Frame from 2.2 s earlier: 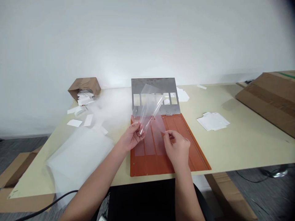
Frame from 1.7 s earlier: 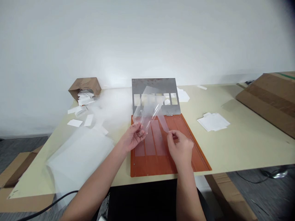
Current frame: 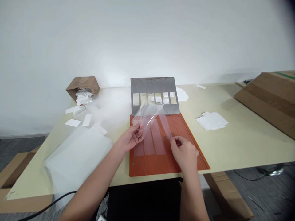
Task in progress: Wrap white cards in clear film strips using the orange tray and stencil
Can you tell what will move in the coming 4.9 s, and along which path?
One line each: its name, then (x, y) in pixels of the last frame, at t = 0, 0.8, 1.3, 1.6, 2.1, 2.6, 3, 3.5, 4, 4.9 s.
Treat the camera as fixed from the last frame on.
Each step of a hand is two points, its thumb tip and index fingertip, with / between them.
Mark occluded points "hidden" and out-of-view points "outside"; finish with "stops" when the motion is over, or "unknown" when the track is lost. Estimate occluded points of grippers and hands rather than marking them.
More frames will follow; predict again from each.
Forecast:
clear film backing sheet: (147, 117) (144, 115) (140, 108) (142, 108) (141, 108) (141, 108) (141, 107) (141, 107) (139, 106) (136, 107)
clear film strip: (165, 125) (171, 127) (172, 135) (172, 136) (174, 135) (168, 139) (165, 135) (165, 134) (163, 127) (166, 135)
left hand: (139, 124)/(138, 126) (137, 124)/(136, 124) (134, 121)/(134, 121) (135, 122)/(135, 122) (135, 121)/(134, 122) (135, 121)/(134, 122) (135, 122)/(134, 122) (135, 121)/(133, 122) (134, 120)/(133, 121) (134, 121)/(136, 116)
right hand: (173, 140)/(171, 142) (182, 143)/(179, 144) (181, 150)/(179, 151) (181, 146)/(177, 141) (174, 142)/(176, 129) (169, 145)/(168, 132) (166, 135)/(165, 128) (162, 137)/(162, 129) (156, 139)/(156, 132) (147, 135)/(146, 132)

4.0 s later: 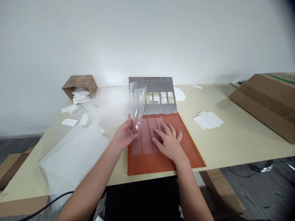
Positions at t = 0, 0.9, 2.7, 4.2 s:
clear film backing sheet: (137, 105) (135, 106) (142, 121) hidden
clear film strip: (161, 126) (164, 134) stops
clear film strip: hidden (141, 117) (179, 140) (181, 141)
left hand: (132, 120)/(131, 120) (133, 120)/(134, 115) (131, 117)/(126, 116) (119, 120)/(117, 119)
right hand: (154, 138)/(154, 131) (145, 134)/(145, 131) (199, 153)/(196, 153) (192, 160)/(188, 155)

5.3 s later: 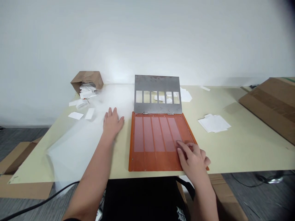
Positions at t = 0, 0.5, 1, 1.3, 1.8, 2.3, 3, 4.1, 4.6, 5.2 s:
clear film backing sheet: hidden hidden (95, 137) (91, 139) (90, 140) (93, 137) (121, 118) (143, 128) (144, 132) (142, 131)
left hand: (122, 117)/(114, 109) (109, 123)/(101, 113) (101, 118)/(88, 117) (92, 119)/(80, 122) (92, 122)/(81, 121) (94, 119)/(87, 117) (134, 118)/(134, 106) (152, 136)/(158, 125) (153, 137)/(154, 131) (148, 134)/(147, 137)
right hand: (180, 149)/(178, 143) (180, 151)/(181, 144) (181, 152)/(183, 145) (182, 152)/(184, 145) (181, 153)/(184, 145) (181, 153)/(183, 145) (177, 153)/(178, 145) (162, 138)/(163, 133) (156, 135)/(159, 130) (151, 138)/(152, 134)

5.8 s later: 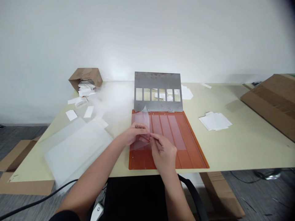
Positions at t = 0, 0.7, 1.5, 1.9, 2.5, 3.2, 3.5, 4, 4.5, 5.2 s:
clear film backing sheet: (140, 128) (139, 127) (138, 127) (132, 121) (128, 121) (140, 122) (140, 123) (141, 123) (141, 124) (141, 127)
clear film strip: hidden hidden hidden hidden hidden (149, 128) (152, 132) stops
left hand: (150, 133)/(148, 136) (150, 131)/(146, 134) (152, 132)/(148, 137) (155, 135)/(151, 139) (154, 137)/(155, 142) (151, 136)/(150, 141) (150, 135)/(145, 138) (148, 131)/(144, 137) (146, 131)/(144, 136) (145, 129)/(141, 135)
right hand: (154, 139)/(149, 136) (152, 138)/(148, 136) (154, 137)/(150, 136) (156, 139)/(154, 137) (159, 139)/(155, 139) (158, 138)/(155, 138) (159, 135)/(156, 136) (160, 133)/(157, 136) stops

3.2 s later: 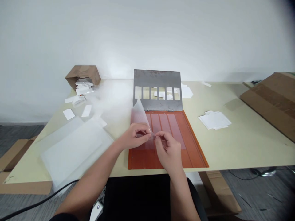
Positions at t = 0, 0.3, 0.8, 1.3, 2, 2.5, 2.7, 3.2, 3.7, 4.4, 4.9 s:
clear film backing sheet: (139, 122) (140, 122) (140, 123) (140, 124) (140, 127) (140, 127) (141, 128) (139, 131) (147, 139) (164, 139) (169, 137)
clear film strip: (149, 128) (152, 132) (153, 131) (153, 133) (153, 131) (155, 127) (156, 126) (164, 127) (172, 130) (187, 134) (189, 135)
left hand: (151, 136)/(149, 141) (150, 135)/(145, 138) (147, 130)/(143, 136) (145, 130)/(143, 136) (144, 129)/(140, 134) (141, 124)/(138, 130) (140, 122)/(136, 127) (137, 121)/(133, 124) (152, 130)/(152, 138) (170, 130)/(174, 134) (173, 128)/(175, 129)
right hand: (158, 137)/(155, 138) (158, 135)/(155, 136) (159, 133)/(157, 135) (159, 132)/(158, 136) (159, 132)/(158, 136) (162, 132)/(160, 134) (165, 132)/(163, 134) (176, 134)/(174, 136) (185, 137)/(182, 138) (204, 149)/(199, 148) (205, 153)/(200, 153)

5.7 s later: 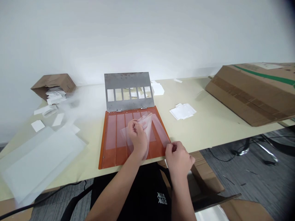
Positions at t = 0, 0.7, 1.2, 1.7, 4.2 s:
clear film strip: (160, 130) (161, 132) (161, 133) (161, 133) (147, 126)
right hand: (173, 147)/(171, 147) (173, 149)/(172, 149) (174, 149)/(172, 151) (173, 149)/(173, 151) (151, 135)/(149, 124)

